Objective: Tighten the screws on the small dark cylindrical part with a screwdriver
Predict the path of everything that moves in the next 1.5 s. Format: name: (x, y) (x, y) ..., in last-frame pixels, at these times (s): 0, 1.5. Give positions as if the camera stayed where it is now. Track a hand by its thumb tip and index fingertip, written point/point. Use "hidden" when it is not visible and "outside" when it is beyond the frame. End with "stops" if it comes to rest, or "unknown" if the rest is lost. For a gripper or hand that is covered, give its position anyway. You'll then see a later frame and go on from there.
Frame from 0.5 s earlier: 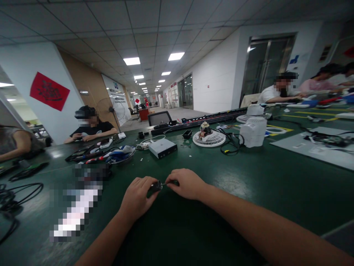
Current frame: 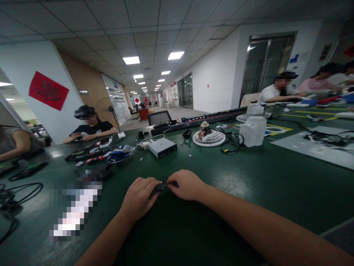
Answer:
left hand: (157, 191)/(162, 185) (155, 189)/(157, 179)

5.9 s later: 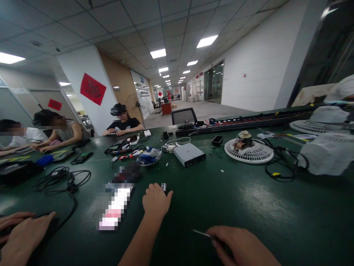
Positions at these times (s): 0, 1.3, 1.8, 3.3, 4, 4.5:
small dark cylindrical part with silver end: (164, 188) (177, 195) (180, 198) (182, 197) (176, 192) (184, 202)
thin screwdriver with dark handle: (212, 236) (197, 194) (199, 198) (202, 196) (202, 194) (202, 193)
left hand: (170, 189)/(159, 188) (180, 197)/(181, 191) (181, 200)/(185, 194) (183, 200)/(186, 191) (182, 193)/(180, 188) (185, 207)/(187, 200)
right hand: (216, 245)/(204, 244) (201, 195)/(193, 192) (201, 198)/(196, 197) (203, 195)/(206, 202) (201, 197)/(198, 200) (198, 198)/(196, 198)

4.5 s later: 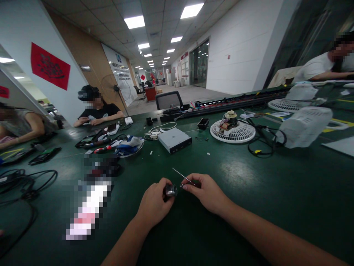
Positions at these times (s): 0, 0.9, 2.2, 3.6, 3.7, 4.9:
small dark cylindrical part with silver end: (170, 191) (175, 200) (174, 190) (174, 197) (173, 196) (166, 189)
thin screwdriver with dark handle: (188, 180) (187, 185) (195, 185) (201, 191) (200, 187) (198, 205)
left hand: (171, 196)/(172, 189) (178, 203)/(183, 192) (175, 195)/(175, 187) (178, 200)/(179, 190) (177, 200)/(179, 189) (170, 191)/(169, 181)
right hand: (184, 186)/(181, 186) (182, 199)/(184, 195) (194, 188)/(190, 187) (203, 195)/(196, 195) (203, 193)/(197, 192) (201, 221)/(204, 212)

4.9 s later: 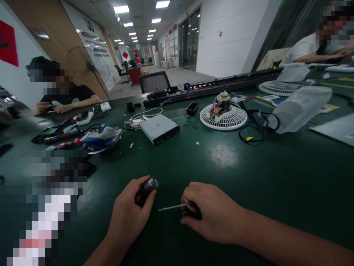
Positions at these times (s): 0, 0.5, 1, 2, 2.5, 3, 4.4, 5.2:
small dark cylindrical part with silver end: (147, 189) (163, 208) (166, 213) (170, 212) (146, 185) (153, 191) (162, 202) (168, 214)
thin screwdriver with dark handle: (185, 205) (193, 186) (193, 192) (188, 194) (187, 179) (184, 192) (193, 187) (193, 196)
left hand: (152, 191)/(151, 179) (163, 210)/(168, 196) (171, 216)/(172, 201) (169, 217)/(177, 202) (150, 189)/(147, 177) (154, 195)/(155, 182) (164, 205)/(168, 192) (170, 219)/(174, 206)
right hand: (187, 224)/(191, 215) (178, 205)/(196, 200) (177, 207)/(195, 203) (181, 208)/(193, 203) (190, 182)/(185, 181) (182, 194)/(176, 191) (179, 198)/(193, 202) (181, 205)/(200, 207)

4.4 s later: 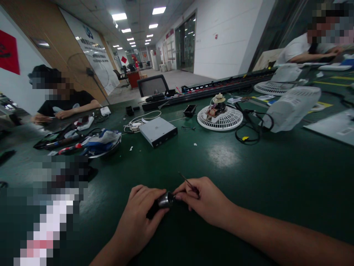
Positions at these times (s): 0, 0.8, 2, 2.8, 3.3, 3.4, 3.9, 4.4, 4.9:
small dark cylindrical part with silver end: (162, 202) (168, 214) (163, 205) (169, 215) (170, 218) (169, 215) (146, 193) (151, 197) (155, 198)
thin screwdriver with dark handle: (191, 187) (191, 196) (196, 179) (191, 193) (187, 195) (187, 194) (184, 182) (183, 189) (183, 189)
left hand: (163, 206)/(167, 193) (169, 219)/(173, 205) (165, 209)/(166, 198) (168, 216)/(173, 207) (168, 215)/(177, 206) (168, 214)/(175, 205) (151, 194)/(148, 185) (153, 197)/(155, 190) (153, 198)/(158, 191)
right hand: (178, 198)/(191, 201) (180, 204)/(198, 205) (177, 202)/(197, 191) (178, 210)/(195, 203) (179, 216)/(191, 206) (179, 214)/(191, 207) (187, 185)/(182, 184) (184, 192)/(176, 188) (183, 191)/(175, 187)

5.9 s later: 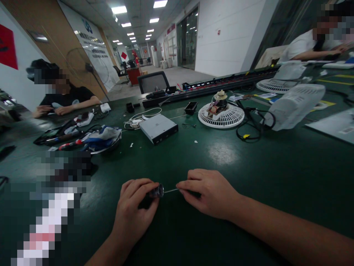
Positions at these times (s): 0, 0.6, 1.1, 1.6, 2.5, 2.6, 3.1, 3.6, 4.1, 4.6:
small dark cylindrical part with silver end: (155, 193) (155, 193) (156, 192) (155, 192) (160, 195) (161, 196) (163, 198) (168, 205) (164, 198) (151, 188)
thin screwdriver with dark handle: (183, 188) (183, 188) (183, 187) (186, 184) (180, 185) (181, 185) (182, 186) (180, 182) (177, 182) (180, 179)
left hand: (154, 194)/(158, 186) (154, 194)/(159, 187) (154, 193)/(159, 185) (154, 194)/(158, 184) (158, 196)/(164, 187) (160, 197)/(165, 189) (162, 200)/(168, 191) (165, 203)/(175, 198) (163, 201)/(169, 190) (154, 190)/(154, 181)
right hand: (183, 191)/(177, 189) (183, 189)/(178, 187) (183, 189)/(180, 189) (187, 185)/(189, 189) (177, 194)/(189, 196) (175, 197)/(190, 197) (174, 196)/(191, 199) (178, 199)/(191, 197) (173, 197)/(180, 195) (183, 183)/(177, 180)

